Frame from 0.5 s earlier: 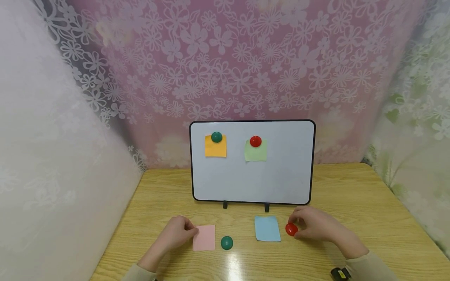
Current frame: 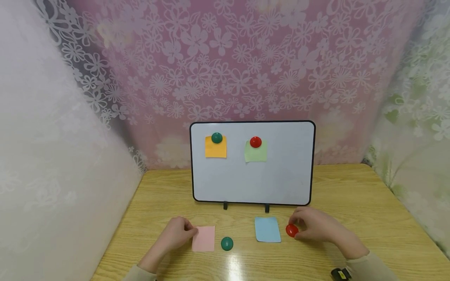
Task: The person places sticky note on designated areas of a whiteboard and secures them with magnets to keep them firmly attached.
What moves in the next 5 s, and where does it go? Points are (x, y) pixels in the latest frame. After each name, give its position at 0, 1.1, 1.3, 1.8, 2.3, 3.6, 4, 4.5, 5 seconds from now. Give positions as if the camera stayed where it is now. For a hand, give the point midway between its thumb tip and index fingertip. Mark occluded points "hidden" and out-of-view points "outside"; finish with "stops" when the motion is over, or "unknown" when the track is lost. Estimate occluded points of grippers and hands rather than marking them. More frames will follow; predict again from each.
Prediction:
pink sticky note: (203, 239) (201, 235) (201, 235) (201, 231) (203, 227) (212, 221) (211, 220) (213, 217) (216, 214)
red round magnet: (292, 230) (291, 230) (291, 229) (290, 227) (289, 224) (279, 222) (277, 220) (274, 217) (271, 215)
left hand: (201, 232) (199, 228) (198, 228) (198, 225) (200, 221) (208, 215) (208, 214) (210, 211) (213, 208)
right hand: (296, 232) (296, 232) (295, 231) (294, 228) (292, 225) (284, 222) (281, 221) (278, 218) (276, 216)

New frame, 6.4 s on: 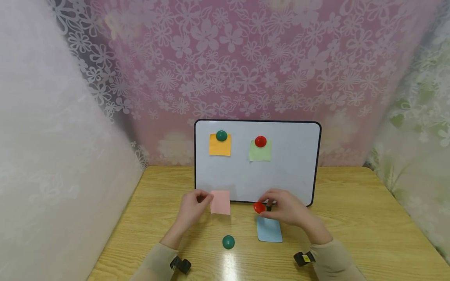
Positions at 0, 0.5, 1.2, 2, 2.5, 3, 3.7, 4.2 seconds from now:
pink sticky note: (220, 202) (219, 201) (219, 194) (219, 187) (219, 185) stops
red round magnet: (259, 208) (252, 202) (241, 198) (231, 188) (228, 182) (225, 179) (221, 176) (220, 175)
left hand: (217, 197) (216, 195) (215, 190) (215, 183) (215, 180) stops
right hand: (263, 210) (258, 205) (247, 200) (236, 191) (233, 184) (230, 181) (226, 178) (225, 176)

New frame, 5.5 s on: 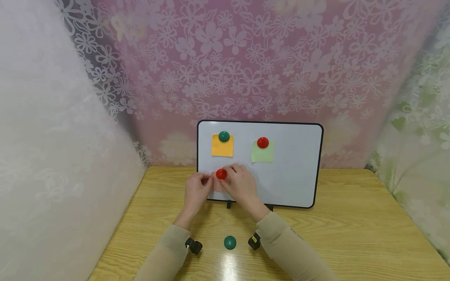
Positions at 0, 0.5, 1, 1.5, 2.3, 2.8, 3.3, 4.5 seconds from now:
left hand: (217, 178) (217, 179) (217, 181) (217, 188) (225, 198) (227, 205) (227, 211) (236, 229)
right hand: (227, 175) (230, 176) (234, 178) (243, 186) (254, 197) (264, 205) (272, 207) (284, 219)

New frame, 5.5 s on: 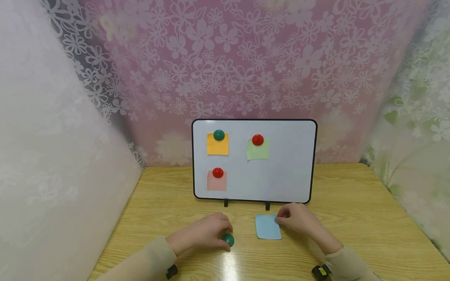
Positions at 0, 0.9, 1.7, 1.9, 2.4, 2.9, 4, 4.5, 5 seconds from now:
blue sticky note: (268, 227) (268, 227) (268, 227) (268, 227) (268, 226) (269, 226) (269, 226) (266, 225) (263, 218)
green round magnet: (229, 240) (228, 239) (229, 240) (228, 239) (228, 239) (229, 237) (232, 226) (234, 224) (236, 222)
left hand: (235, 240) (234, 242) (235, 242) (235, 242) (235, 241) (236, 240) (239, 229) (240, 226) (242, 225)

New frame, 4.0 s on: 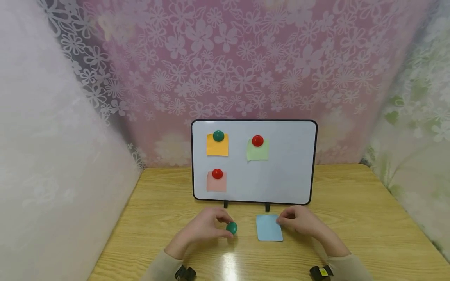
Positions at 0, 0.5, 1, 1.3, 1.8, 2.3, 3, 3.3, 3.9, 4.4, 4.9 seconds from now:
blue sticky note: (269, 228) (266, 226) (263, 220) (262, 217) (261, 214) (260, 211) (259, 207) (258, 205) (258, 201) (258, 198) (258, 195)
green round magnet: (231, 228) (233, 226) (236, 224) (238, 222) (242, 218) (246, 215) (249, 211) (252, 211) (254, 204) (253, 197) (252, 191)
left hand: (239, 230) (240, 228) (242, 226) (244, 224) (248, 220) (252, 216) (255, 214) (257, 214) (260, 207) (259, 199) (259, 193)
right hand: (282, 221) (278, 220) (276, 214) (275, 212) (275, 208) (274, 206) (273, 202) (272, 201) (271, 197) (272, 194) (271, 192)

